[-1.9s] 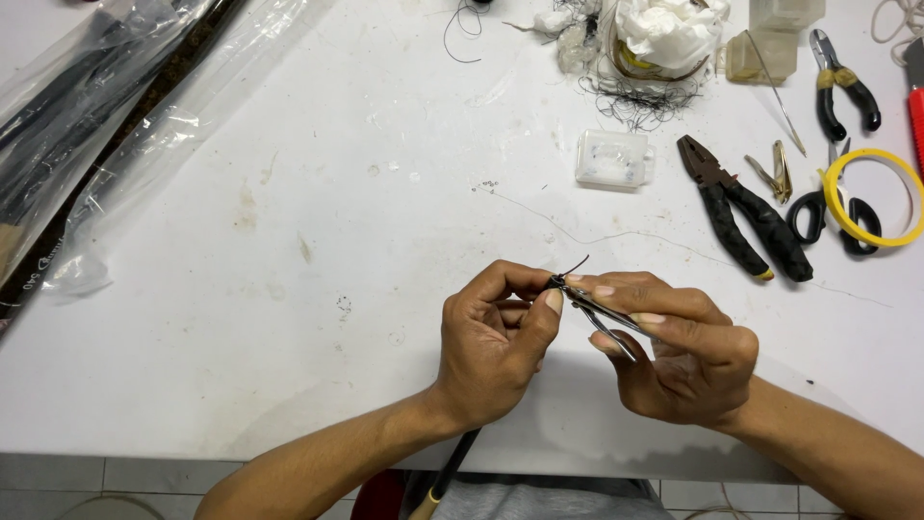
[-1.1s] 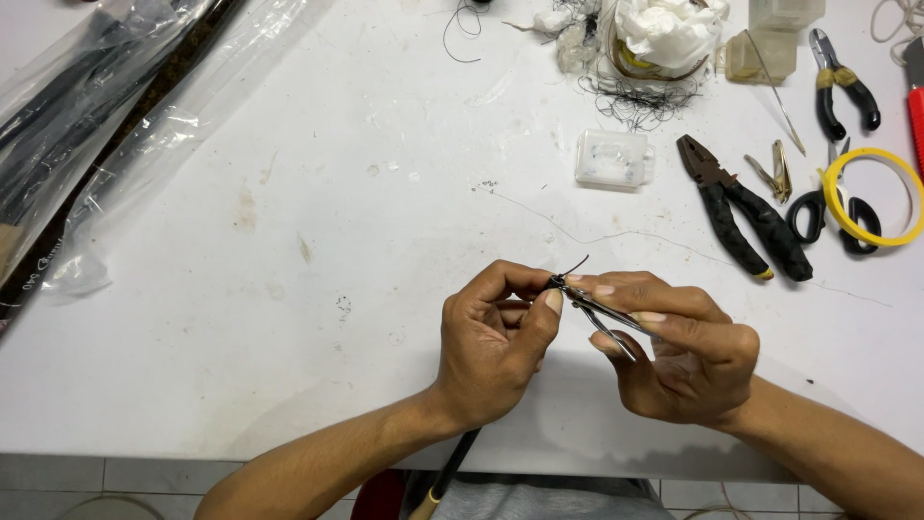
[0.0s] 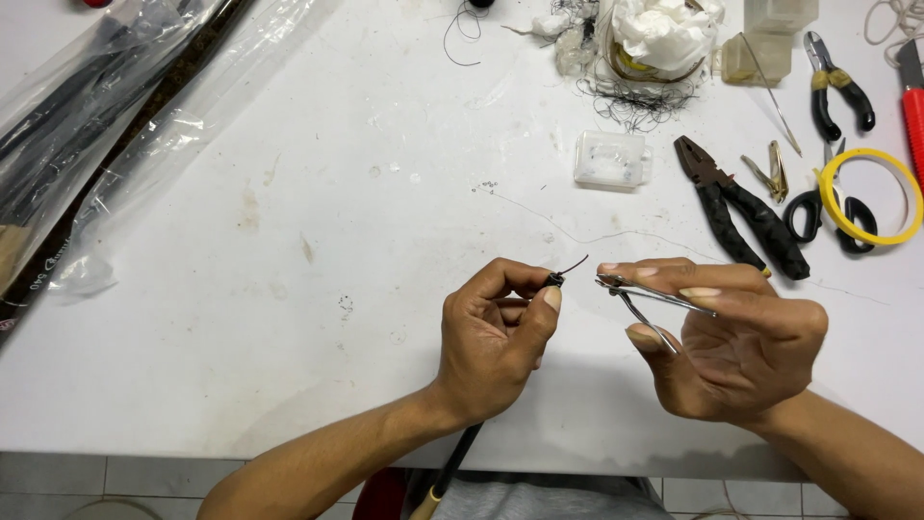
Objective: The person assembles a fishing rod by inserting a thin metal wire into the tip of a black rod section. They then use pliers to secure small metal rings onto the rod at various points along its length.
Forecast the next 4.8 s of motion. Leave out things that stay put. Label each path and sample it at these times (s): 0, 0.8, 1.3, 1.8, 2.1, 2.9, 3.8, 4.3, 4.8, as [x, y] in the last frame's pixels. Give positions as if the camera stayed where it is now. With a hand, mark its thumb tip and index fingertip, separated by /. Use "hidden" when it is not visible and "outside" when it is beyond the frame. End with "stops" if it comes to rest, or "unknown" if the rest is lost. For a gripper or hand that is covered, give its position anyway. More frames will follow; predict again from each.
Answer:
black telescopic fishing rod with wooden handle: [466, 438] [470, 442] [469, 442] [428, 422] [837, 264] [576, 226] [570, 225] [574, 226] [579, 227]
silver nail clipper: [650, 302] [658, 302] [607, 324] [624, 383] stops
left hand: [552, 295]/[551, 292] [555, 294]/[552, 291] [555, 297]/[556, 278] [587, 221]/[585, 210] unknown
right hand: [640, 330]/[710, 292] [649, 325]/[699, 295] [591, 335]/[590, 293] [549, 397]/[541, 359] [492, 325]/[501, 342] [527, 165]/[534, 131] [539, 186]/[590, 168] [543, 183]/[594, 167] [534, 190]/[584, 153]

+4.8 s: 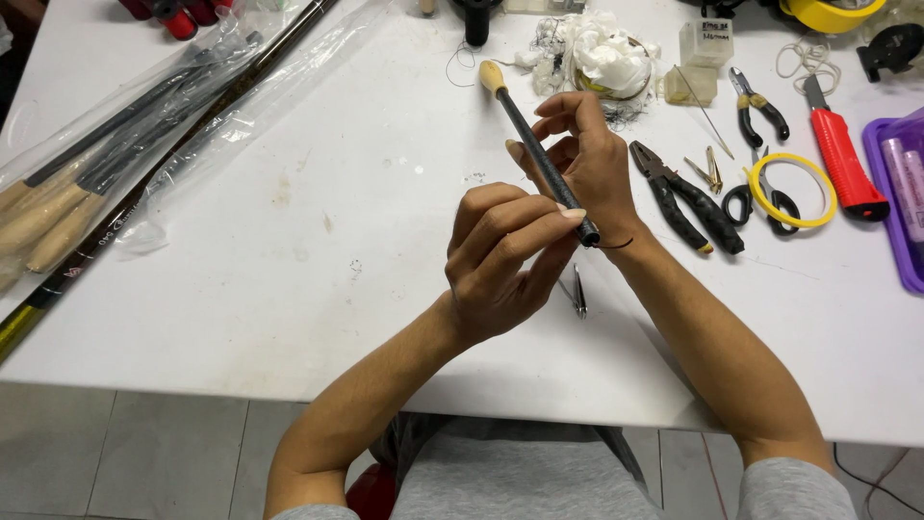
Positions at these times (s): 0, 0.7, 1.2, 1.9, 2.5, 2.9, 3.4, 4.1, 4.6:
black telescopic fishing rod with wooden handle: [533, 147] [555, 149] [484, 207] [308, 248] [529, 274] [412, 388] [497, 349] [520, 340] [522, 334]
left hand: [571, 226]/[572, 218] [622, 235]/[625, 219] [661, 220]/[716, 216] [496, 283]/[508, 279] [535, 279]/[559, 261] [524, 310]/[542, 286] [530, 324]/[547, 297] [534, 335]/[551, 304] [531, 332]/[547, 300]
right hand: [508, 147]/[544, 117] [518, 136]/[511, 120] [596, 173]/[607, 185] [584, 255]/[538, 256] [586, 258]/[570, 256] [586, 258]/[573, 258] [614, 239]/[619, 219] [596, 259]/[601, 257] [611, 231]/[610, 243]

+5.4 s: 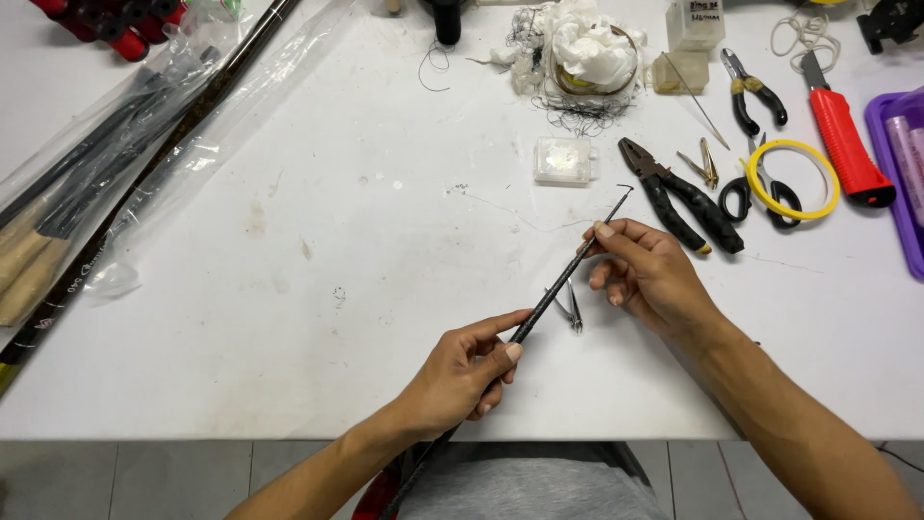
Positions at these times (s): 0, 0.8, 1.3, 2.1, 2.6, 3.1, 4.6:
black telescopic fishing rod with wooden handle: [511, 344] [517, 341] [519, 339] [527, 314] [472, 273] [437, 254] [448, 263]
left hand: [517, 346]/[532, 310] [521, 344]/[535, 310] [522, 343]/[536, 309] [538, 298]/[551, 265] [495, 232]/[507, 203] [458, 207]/[464, 179] [466, 222]/[478, 194]
right hand: [598, 229]/[590, 241] [608, 219]/[592, 235] [649, 165]/[625, 187] [584, 226]/[562, 242] [566, 259]/[566, 241] [545, 323]/[566, 288] [549, 296]/[561, 289]

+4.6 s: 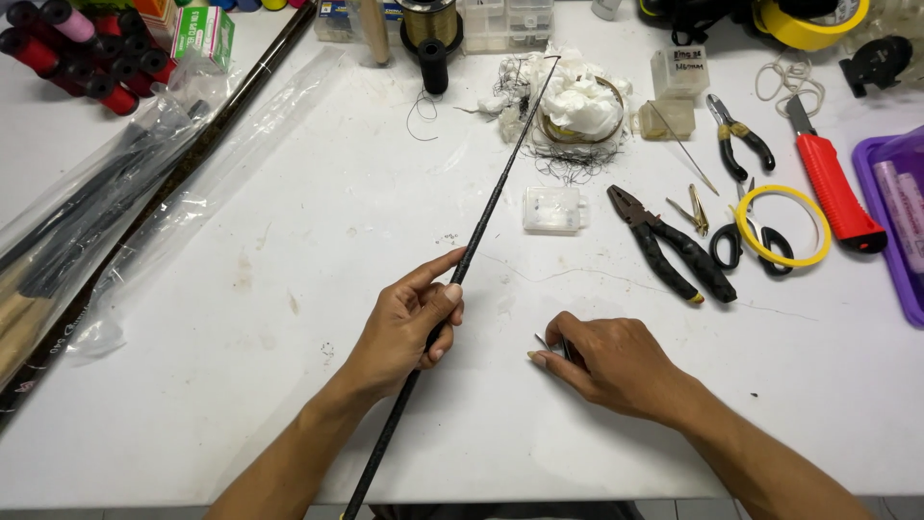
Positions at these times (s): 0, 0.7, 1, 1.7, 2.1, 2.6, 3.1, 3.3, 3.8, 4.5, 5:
black telescopic fishing rod with wooden handle: [436, 329] [454, 348] [458, 356] [476, 375] [478, 387] [482, 393] [483, 395] [483, 396] [486, 393] [465, 394] [440, 330]
left hand: [453, 288]/[466, 255] [473, 314]/[489, 278] [481, 320]/[494, 281] [508, 341]/[522, 304] [513, 351]/[526, 309] [516, 357]/[530, 314] [518, 363]/[531, 319] [518, 364]/[531, 319] [516, 363]/[532, 326] [498, 348]/[498, 322] [430, 265]/[464, 278]
right hand: [540, 354]/[553, 345] [539, 356]/[552, 340] [643, 283]/[646, 288] [876, 217]/[863, 238] [759, 235]/[762, 258] [751, 247]/[753, 267] [693, 266]/[703, 290] [671, 271]/[678, 297] [594, 277]/[583, 285] [527, 248]/[525, 261] [447, 219]/[451, 226]

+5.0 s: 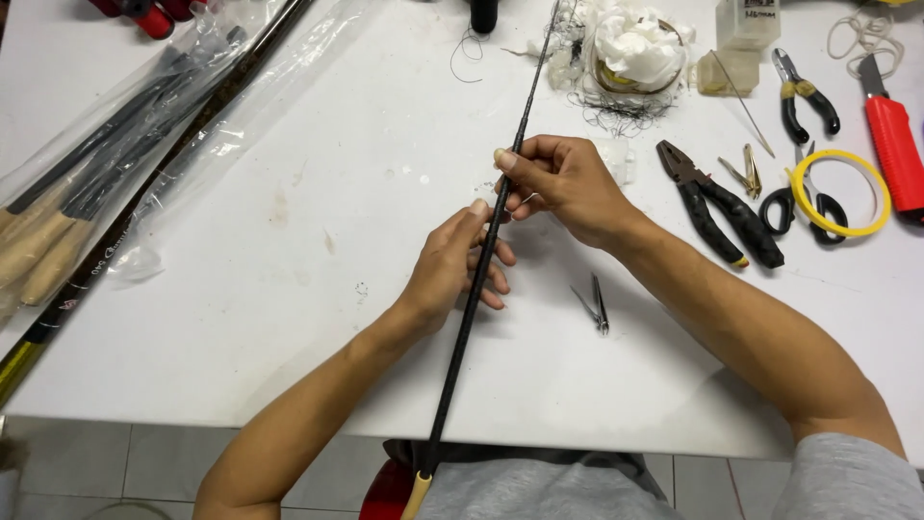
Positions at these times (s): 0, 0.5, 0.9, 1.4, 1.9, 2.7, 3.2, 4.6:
black telescopic fishing rod with wooden handle: [481, 274] [458, 260] [435, 245] [429, 243] stops
silver nail clipper: [595, 306] [595, 306] [591, 303] [532, 180] [509, 169] stops
left hand: [481, 203]/[509, 223] [465, 190]/[490, 210] [439, 186]/[460, 210] stops
right hand: [499, 158]/[499, 168] [516, 158]/[515, 163] [587, 316]/[606, 298] [525, 200]/[527, 199] [507, 176]/[518, 145] [504, 179]/[517, 155] stops

